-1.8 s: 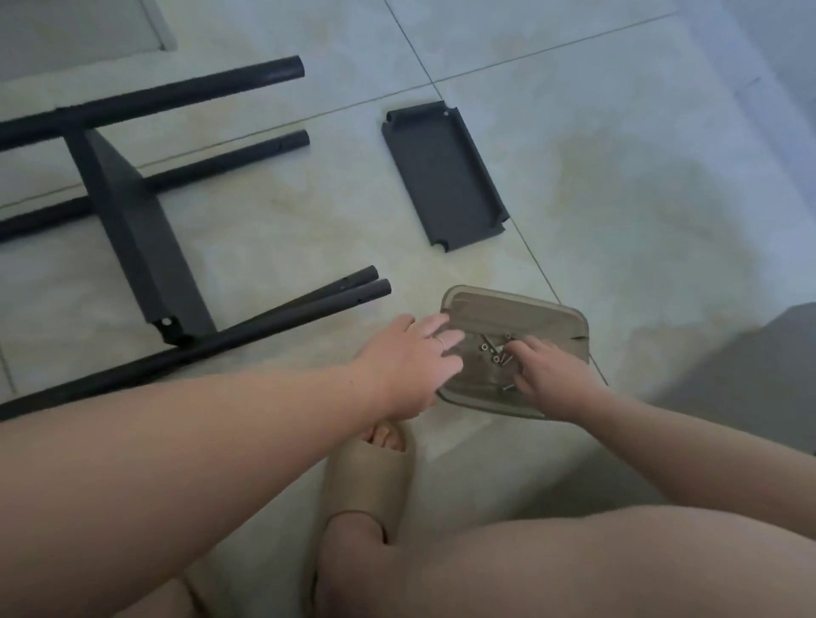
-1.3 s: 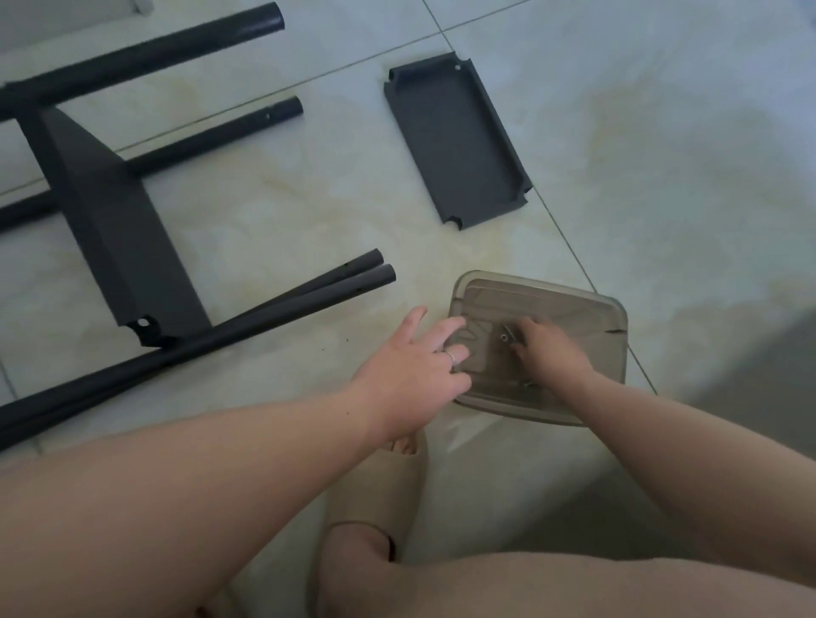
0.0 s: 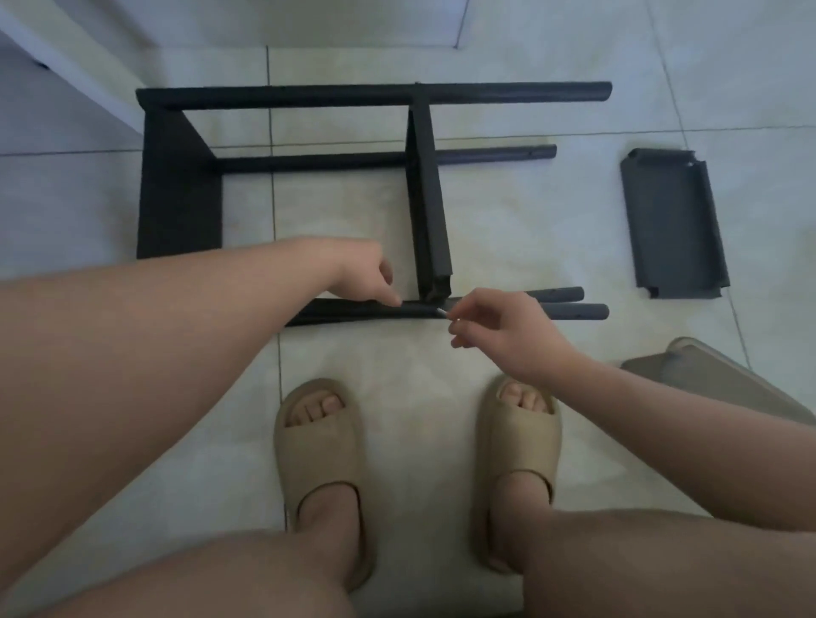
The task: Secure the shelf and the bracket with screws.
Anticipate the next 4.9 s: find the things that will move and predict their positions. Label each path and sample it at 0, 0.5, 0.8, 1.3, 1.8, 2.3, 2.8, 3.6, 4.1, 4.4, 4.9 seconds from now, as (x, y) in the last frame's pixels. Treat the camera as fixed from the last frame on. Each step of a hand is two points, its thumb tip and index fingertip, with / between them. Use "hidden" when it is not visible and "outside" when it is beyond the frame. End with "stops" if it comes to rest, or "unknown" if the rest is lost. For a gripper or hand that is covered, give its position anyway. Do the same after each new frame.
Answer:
silver screw: (444, 312) (434, 330) (443, 320) (443, 319) (440, 318) (440, 315) (439, 313) (438, 312) (438, 312) hidden hidden
left hand: (402, 300)/(388, 284) (424, 317)/(419, 306) (426, 316)/(423, 306) (426, 313)/(428, 299) (428, 313)/(448, 299) (430, 308)/(446, 304) (431, 307)/(448, 304) (431, 305)/(445, 303) (430, 305)/(446, 289) (431, 294)/(431, 276) (447, 259)/(435, 287)
right hand: (459, 326)/(451, 324) (443, 346)/(448, 343) (450, 336)/(454, 335) (450, 331)/(451, 332) (445, 329)/(445, 329) (444, 322)/(448, 329) (443, 324)/(442, 322) (442, 321)/(442, 320) (440, 312)/(447, 314) (440, 302)/(466, 287) (437, 297)/(453, 290)

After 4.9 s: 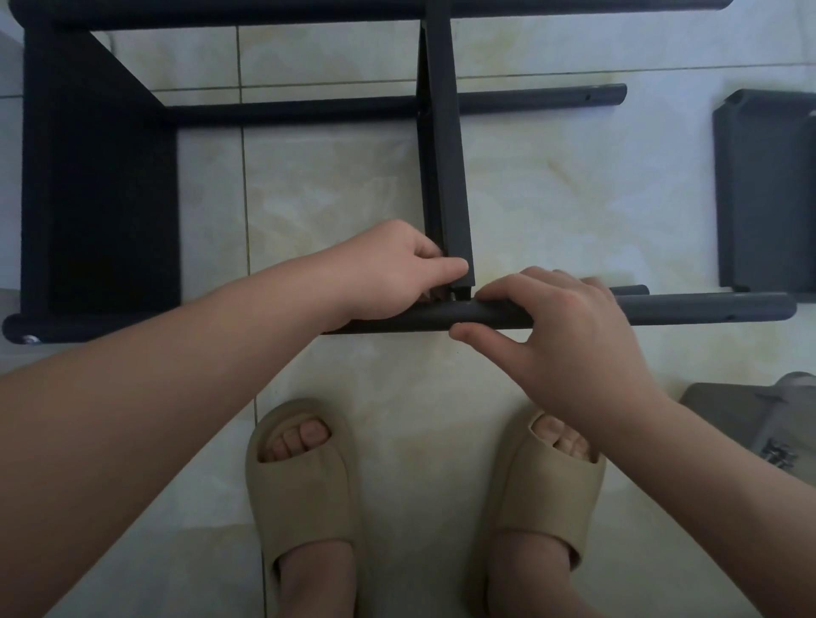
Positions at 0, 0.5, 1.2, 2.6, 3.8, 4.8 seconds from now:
black metal shelf rack: (445, 166) (443, 164) (436, 154) (439, 134) (439, 134) (441, 148)
left hand: (471, 261)/(451, 298) (461, 258)/(434, 294) (459, 214)/(428, 196) (737, 485)/(723, 480) (497, 238)/(548, 242) (426, 269)/(442, 278)
right hand: (453, 323)/(477, 305) (456, 305)/(479, 288) (498, 339)/(505, 273) (737, 458)/(736, 440) (588, 271)/(579, 246) (443, 305)/(441, 210)

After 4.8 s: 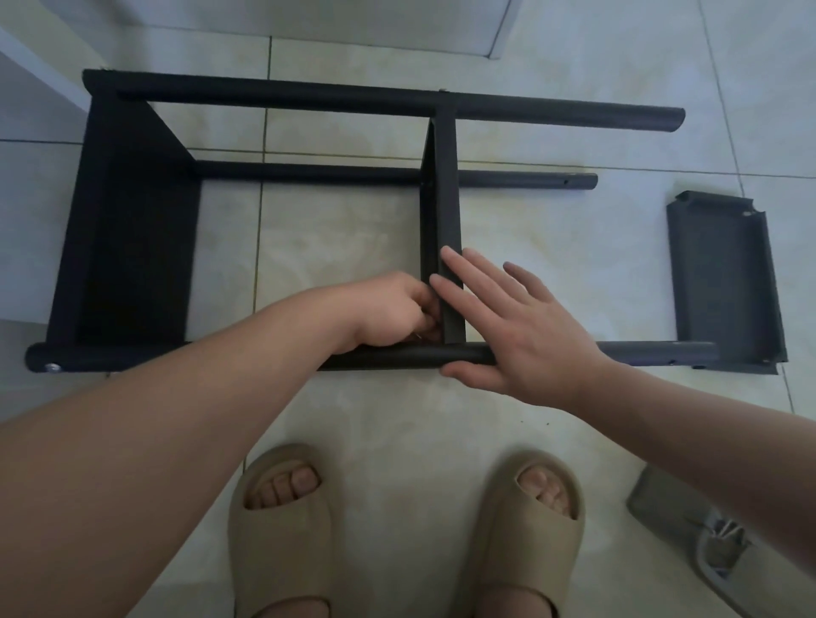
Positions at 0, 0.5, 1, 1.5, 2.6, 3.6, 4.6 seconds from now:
right hand: (442, 362)/(442, 277) (440, 358)/(440, 268) (437, 359)/(444, 254) stops

